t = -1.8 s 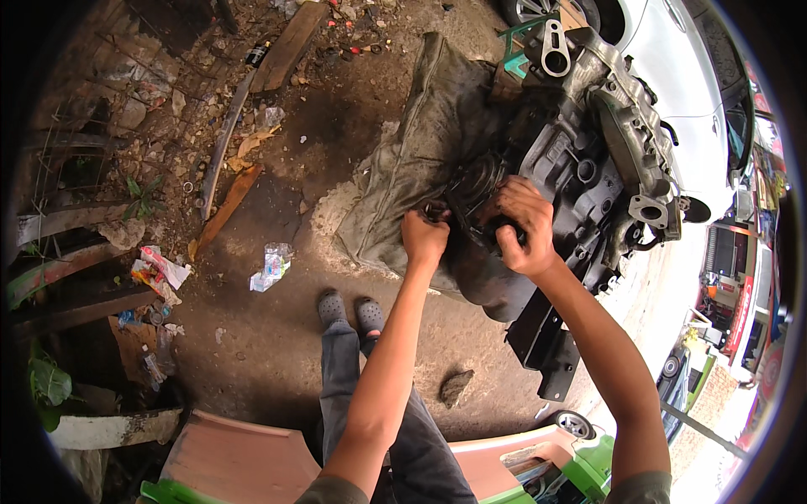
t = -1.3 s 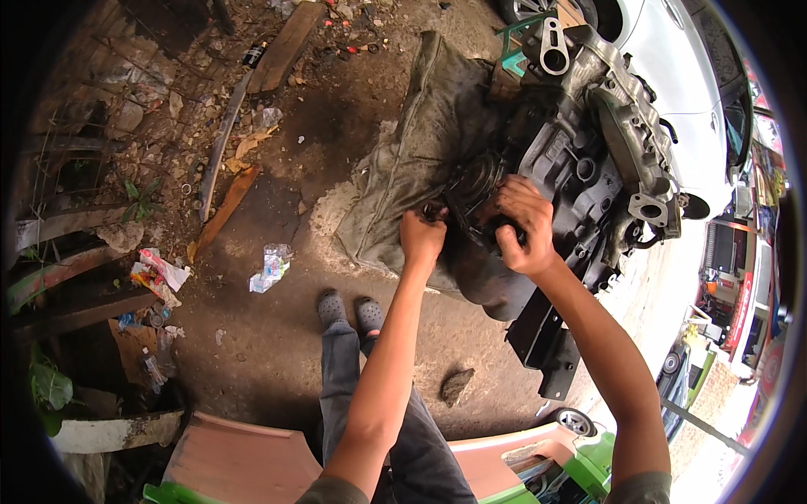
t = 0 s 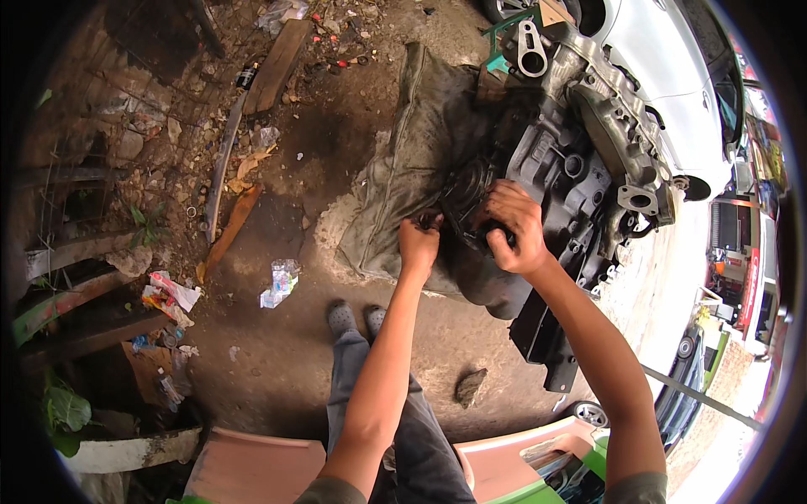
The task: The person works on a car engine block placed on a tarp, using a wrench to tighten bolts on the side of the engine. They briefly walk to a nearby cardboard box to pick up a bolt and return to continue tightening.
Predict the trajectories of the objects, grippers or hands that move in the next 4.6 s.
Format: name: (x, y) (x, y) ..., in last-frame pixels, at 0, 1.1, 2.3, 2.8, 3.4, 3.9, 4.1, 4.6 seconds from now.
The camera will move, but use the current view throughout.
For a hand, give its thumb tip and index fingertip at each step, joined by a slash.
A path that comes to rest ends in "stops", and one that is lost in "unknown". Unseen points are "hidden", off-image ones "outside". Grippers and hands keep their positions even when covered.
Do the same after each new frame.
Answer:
metal ring wrench: (426, 219) (423, 210) (422, 211) (420, 216) (410, 229) (390, 229) (398, 241) (409, 223)
left hand: (440, 220)/(441, 217) (433, 217)/(439, 211) (439, 216)/(439, 211) (433, 222)/(437, 213) (423, 222)/(426, 218) (378, 221)/(375, 217) (383, 237)/(387, 228) (407, 227)/(397, 221)
right hand: (493, 237)/(486, 220) (477, 274)/(513, 247) (473, 277)/(510, 251) unknown

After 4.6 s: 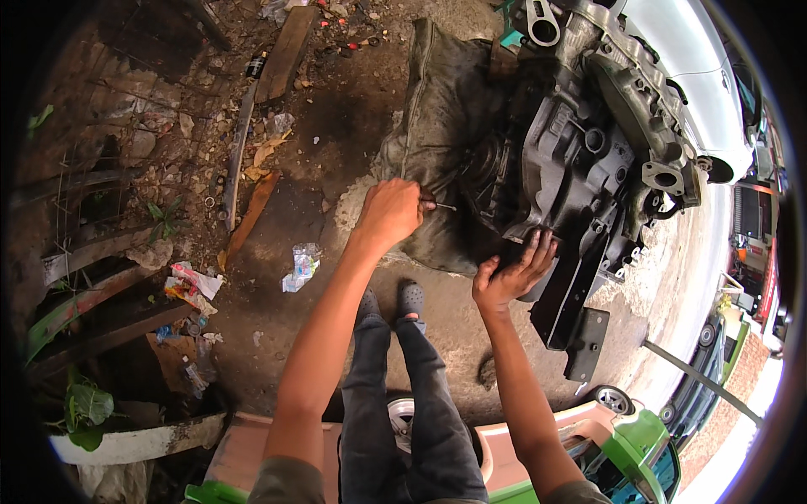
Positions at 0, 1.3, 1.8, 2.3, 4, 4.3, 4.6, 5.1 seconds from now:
metal ring wrench: (426, 203) (433, 191) (433, 191) (435, 188) (435, 196) (436, 197) (455, 222) (430, 202)
left hand: (425, 207)/(414, 201) (432, 192)/(426, 187) (431, 191)/(430, 188) (435, 188)/(431, 184) (434, 195)/(434, 192) (434, 197)/(433, 194) (461, 231)/(453, 231) (419, 223)/(424, 204)

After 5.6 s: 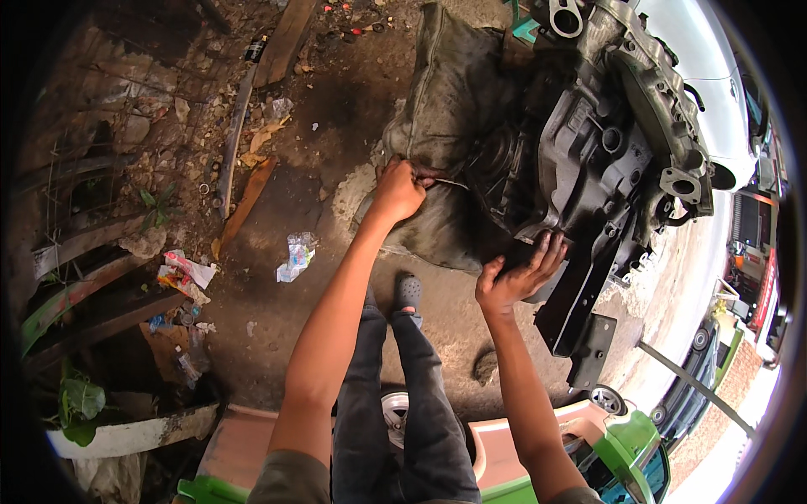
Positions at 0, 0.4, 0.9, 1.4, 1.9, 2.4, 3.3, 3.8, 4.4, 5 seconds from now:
metal ring wrench: (436, 180) (439, 179) (438, 179) (452, 213) (426, 228) (437, 179) (439, 182) (440, 187) (455, 237) (461, 233)
left hand: (421, 183)/(437, 177) (430, 179)/(438, 173) (435, 176)/(443, 175) (455, 216)/(451, 209) (436, 217)/(438, 215) (429, 167)/(427, 174) (416, 169)/(428, 173) (415, 178)/(432, 179) (468, 233)/(469, 217) (457, 239)/(474, 218)

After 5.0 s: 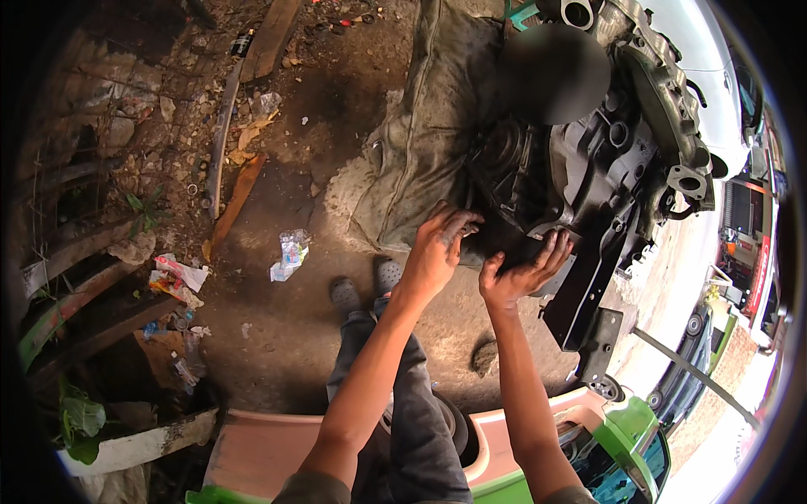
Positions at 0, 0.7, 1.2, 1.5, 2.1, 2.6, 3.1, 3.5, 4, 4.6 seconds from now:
metal ring wrench: (464, 228) (435, 173) (441, 168) (443, 170) (446, 176) (445, 175) (447, 177) (451, 189) (458, 206) (440, 177)
left hand: (461, 234)/(478, 212) (415, 166)/(418, 172) (419, 173)/(431, 159) (424, 171)/(435, 163) (419, 177)/(434, 168) (422, 177)/(439, 168) (423, 182)/(442, 168) (453, 220)/(445, 217) (446, 242)/(446, 221) (401, 174)/(426, 166)

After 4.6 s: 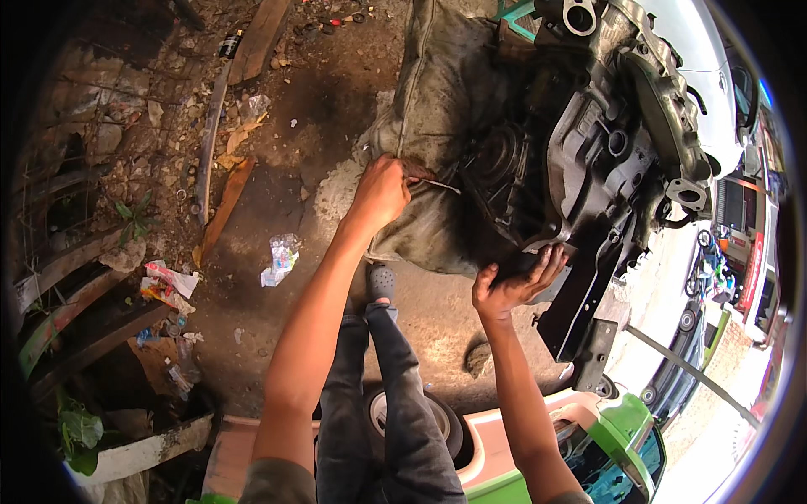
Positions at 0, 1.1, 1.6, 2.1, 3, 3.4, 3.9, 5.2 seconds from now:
metal ring wrench: (431, 183) hidden hidden hidden (445, 197) (438, 187) (445, 186) hidden
left hand: (392, 180)/(418, 171) (462, 233)/(449, 234) (490, 258)/(479, 254) (435, 241)/(433, 230) (422, 215)/(435, 189) (432, 192)/(439, 182) (438, 189)/(447, 178) (446, 215)/(443, 210)

